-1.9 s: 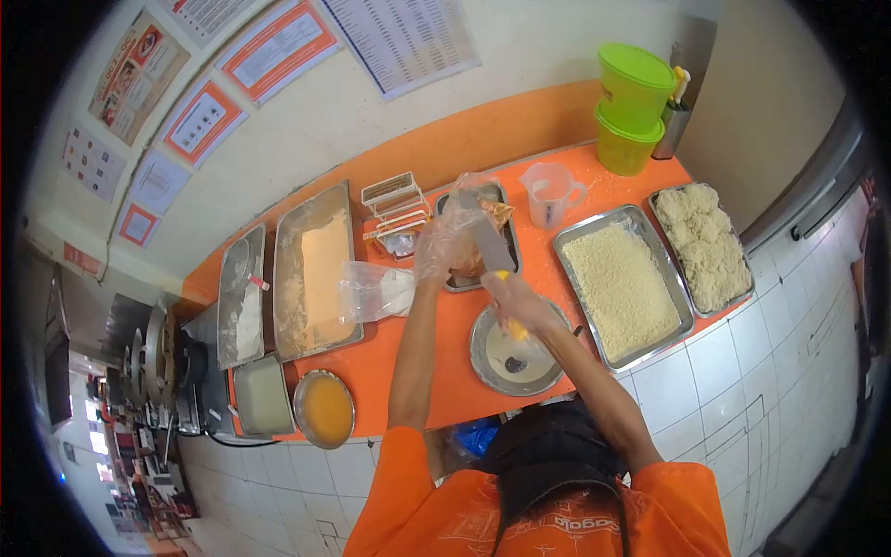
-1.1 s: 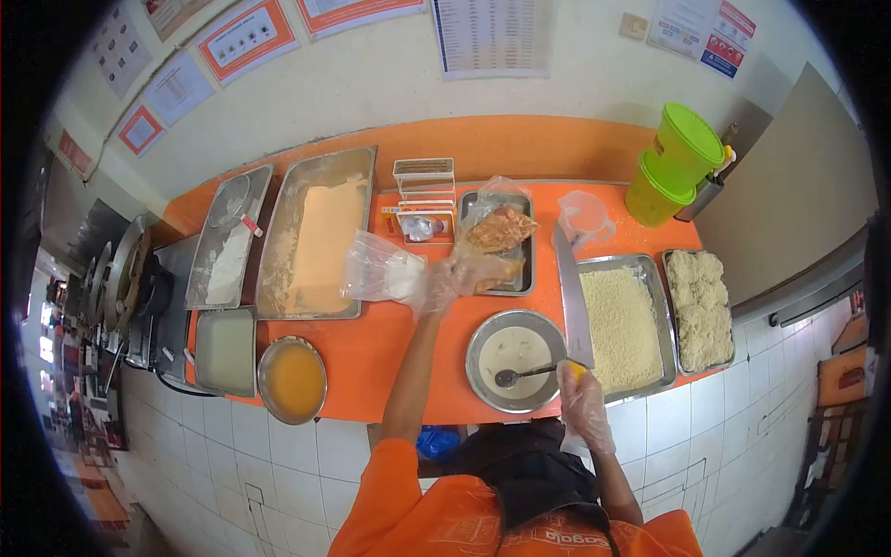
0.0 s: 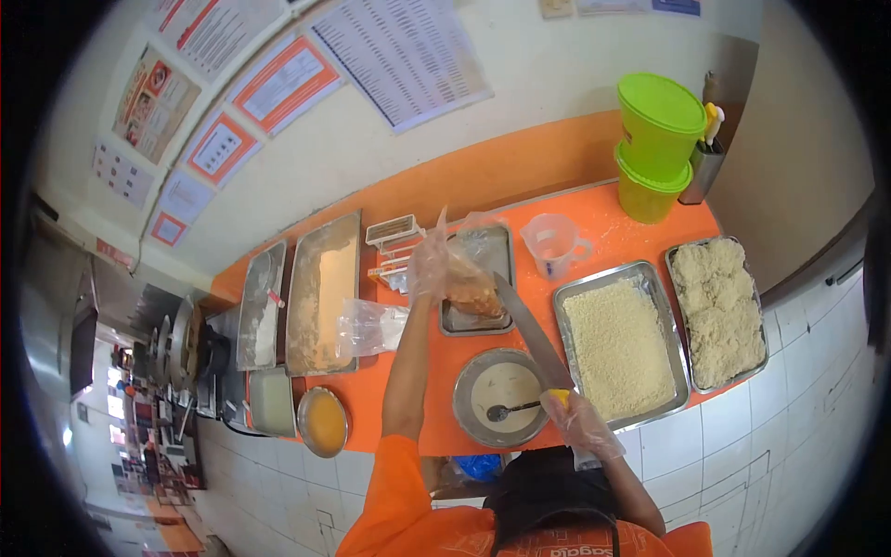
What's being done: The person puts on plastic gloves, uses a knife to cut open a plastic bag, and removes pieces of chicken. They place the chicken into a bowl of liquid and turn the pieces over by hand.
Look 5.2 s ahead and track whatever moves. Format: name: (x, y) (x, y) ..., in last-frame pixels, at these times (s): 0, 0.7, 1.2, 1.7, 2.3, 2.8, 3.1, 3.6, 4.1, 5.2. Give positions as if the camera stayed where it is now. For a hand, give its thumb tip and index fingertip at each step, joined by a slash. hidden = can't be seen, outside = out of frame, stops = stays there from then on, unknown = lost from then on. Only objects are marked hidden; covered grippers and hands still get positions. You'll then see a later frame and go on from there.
yellow-handled knife: (537, 344) (501, 310) (488, 325) (478, 327) (578, 201) (781, 221) (750, 186) (752, 183) (724, 140) (711, 141)
clear plastic bag of chicken: (462, 276) (457, 287) (456, 286) (457, 287) (450, 293) (447, 300) (463, 297) (466, 294) (457, 291) (437, 307)
clear plastic chicken bag: (477, 299) (462, 322) (469, 322) (474, 317) (466, 323) (470, 328) (480, 327) (473, 334) (478, 316) (452, 312)
left hand: (450, 242)/(444, 231) (416, 299)/(411, 305) (424, 304)/(422, 304) (421, 299)/(422, 304) (411, 310)/(405, 309) (419, 339)/(407, 333) (448, 348)/(434, 340) (451, 357)/(445, 350) (428, 333)/(423, 320) (453, 288)/(453, 283)
right hand: (550, 403)/(557, 409) (520, 329)/(537, 327) (495, 344)/(512, 351) (475, 354)/(491, 357) (570, 271)/(582, 288) (771, 216)/(772, 232) (760, 206)/(764, 219) (762, 200)/(766, 208) (738, 117)/(742, 115) (463, 323)/(457, 303)

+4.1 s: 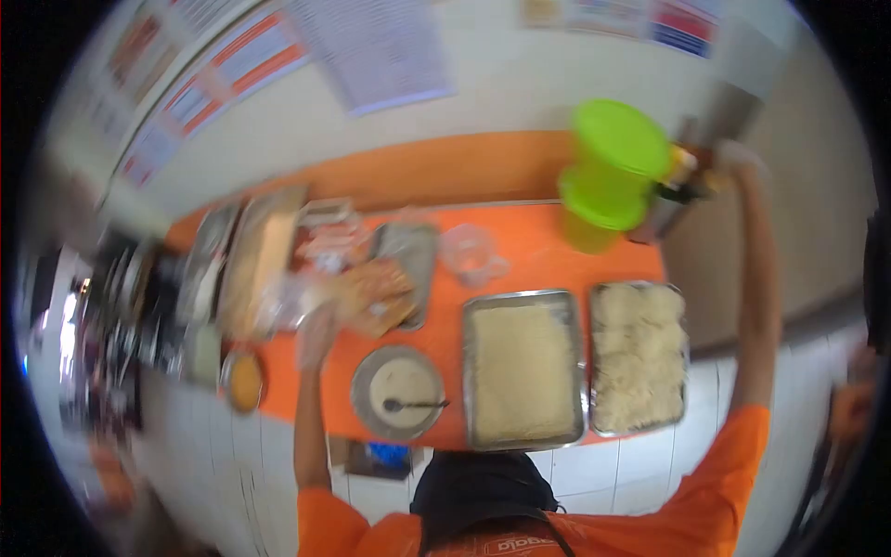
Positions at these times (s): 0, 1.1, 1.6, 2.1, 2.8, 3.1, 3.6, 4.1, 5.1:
clear plastic chicken bag: (381, 312) (365, 301) (366, 299) (371, 289) (353, 300) (364, 295) (352, 298) (344, 310) (353, 332)
raw chicken piece: hidden hidden hidden hidden hidden hidden hidden (361, 318) (244, 501)
left hand: (333, 318)/(332, 305) (359, 282)/(363, 276) (371, 273)/(370, 265) (362, 247)/(365, 247) (333, 264)/(341, 262) (334, 269)/(341, 266) (337, 269)/(344, 266) (319, 279)/(324, 277) (322, 301)/(328, 296)
right hand: (712, 169)/(718, 168) (365, 316)/(362, 296) (357, 304)/(365, 301) (359, 321)/(361, 314) (361, 310)/(363, 307) (368, 315)/(368, 306) (356, 319)/(356, 308) (356, 311)/(351, 301) (219, 468)/(198, 443)

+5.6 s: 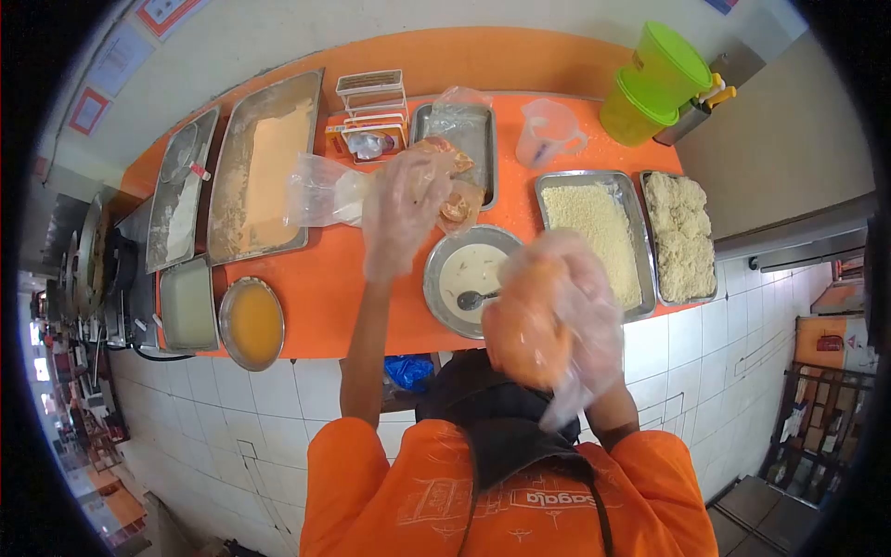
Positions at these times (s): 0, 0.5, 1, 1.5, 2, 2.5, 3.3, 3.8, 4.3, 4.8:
clear plastic chicken bag: (461, 203) (461, 203) (461, 203) (461, 203) (459, 200) (452, 158) (449, 171) stops
raw chicken piece: (529, 327) (493, 297) (491, 290) (469, 268) (471, 278) (471, 278) hidden hidden hidden hidden
left hand: (440, 180)/(425, 161) (488, 306)/(482, 286) (472, 288)/(468, 284) (451, 263)/(452, 258) (436, 260)/(414, 229) (445, 200)/(433, 184) (464, 275)/(465, 266) (475, 275)/(462, 256) (463, 272)/(461, 251) (446, 271)/(453, 260)
right hand: (554, 287)/(539, 267) (506, 303)/(505, 271) (518, 279)/(509, 277) (477, 251)/(472, 238) (435, 211)/(440, 204) (469, 186)/(464, 181) (483, 290)/(476, 235) (478, 265)/(477, 256) (507, 258)/(507, 238) (493, 266)/(488, 259)

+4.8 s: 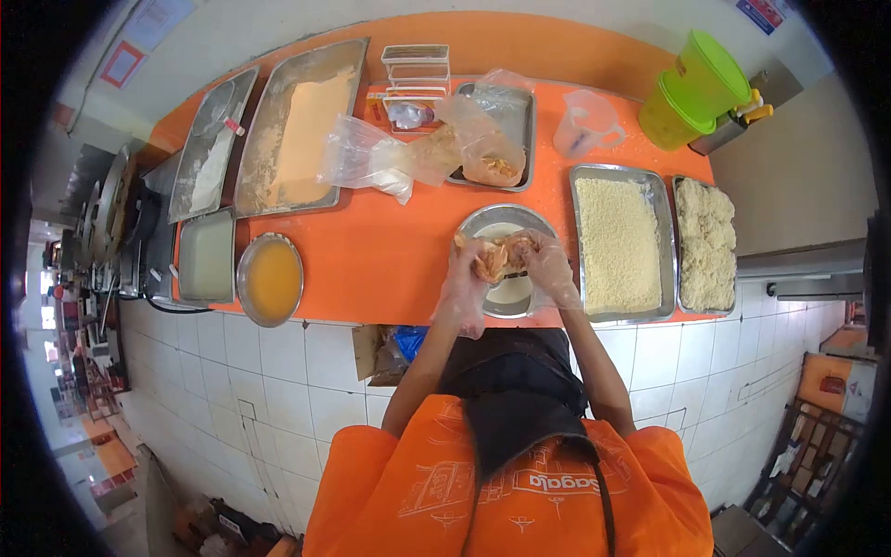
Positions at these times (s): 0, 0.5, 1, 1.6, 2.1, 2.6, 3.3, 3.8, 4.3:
clump of raw chicken pieces: hidden hidden hidden hidden hidden hidden (492, 154) (498, 149) (503, 86)
left hand: (475, 243)/(483, 234) (487, 253)/(501, 229) (478, 244)/(480, 240) (484, 255)/(486, 249) (478, 243)/(490, 250) (469, 195)/(465, 182) (480, 181)/(469, 158) (466, 170)/(469, 164) (465, 170)/(466, 171)
right hand: (522, 245)/(517, 237) (509, 253)/(512, 247) (537, 235)/(528, 241) (529, 237)/(529, 228) (517, 253)/(516, 241) (487, 154)/(490, 150) (515, 139)/(514, 132) (508, 128)/(502, 120) (506, 75)/(496, 66)

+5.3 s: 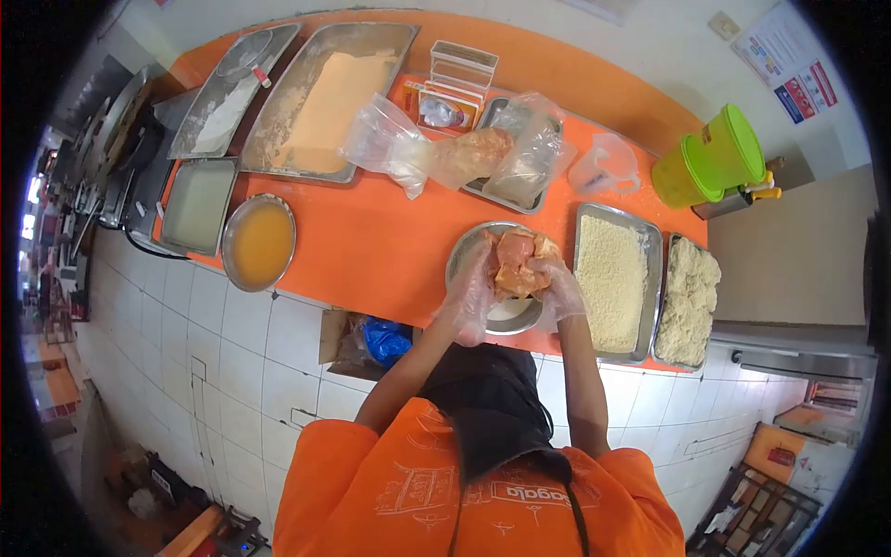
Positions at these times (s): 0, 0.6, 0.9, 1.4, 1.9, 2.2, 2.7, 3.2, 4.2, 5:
clump of raw chicken pieces: (519, 265) (521, 276) (522, 280) (549, 282) (555, 282) (553, 285) (551, 290) (548, 291) (538, 285) (547, 291)
left hand: (486, 244)/(508, 242) (488, 252)/(487, 247) (479, 247)/(497, 245) (477, 247)/(491, 244) (493, 274)/(495, 254) (485, 275)/(491, 256) (495, 271)/(501, 255) (487, 261)/(489, 263) (509, 265)/(517, 260) (503, 253)/(492, 248)
right hand: (531, 263)/(530, 244) (540, 282)/(541, 257) (539, 285)/(537, 266) (561, 284)/(555, 260) (565, 284)/(560, 264) (561, 286)/(558, 265) (558, 293)/(557, 270) (559, 297)/(557, 276) (559, 293)/(555, 266) (560, 284)/(561, 271)

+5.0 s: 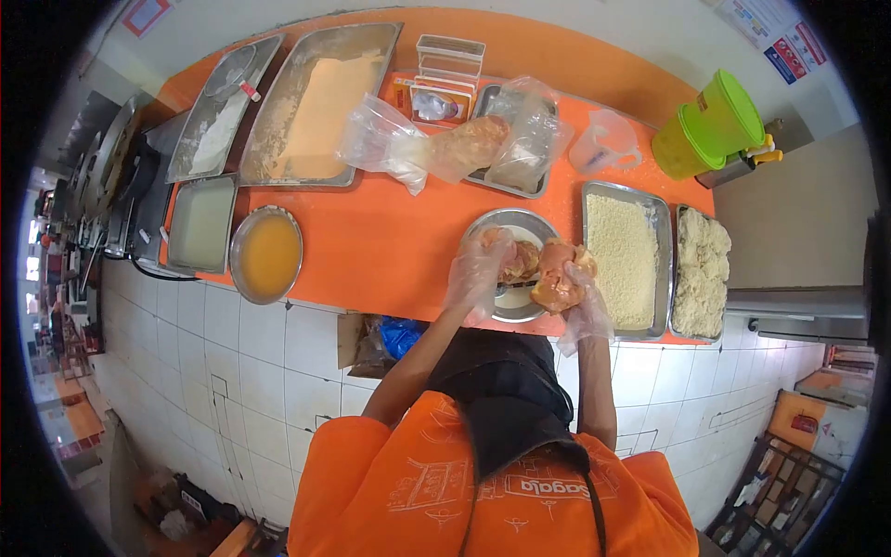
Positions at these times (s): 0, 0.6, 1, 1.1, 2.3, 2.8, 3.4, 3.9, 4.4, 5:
clump of raw chicken pieces: (560, 274) (533, 257) (538, 256) (542, 256) (551, 267) (545, 263) (516, 260) stops
left hand: (512, 239)/(500, 236) (522, 235)/(527, 228) (510, 227)/(518, 227) (521, 228)/(530, 227) (521, 247)/(513, 239) (551, 268)/(543, 251) (489, 242)/(485, 239) (485, 230)/(497, 229) (501, 251)/(494, 242) (502, 255)/(493, 248)
right hand: (571, 265)/(571, 252) (538, 246)/(539, 240) (555, 249)/(551, 236) (551, 253)/(550, 236) (571, 262)/(569, 242) (553, 243)/(544, 236) (508, 271)/(512, 260) (536, 264)/(525, 258) (540, 260)/(536, 253) (536, 271)/(538, 256)

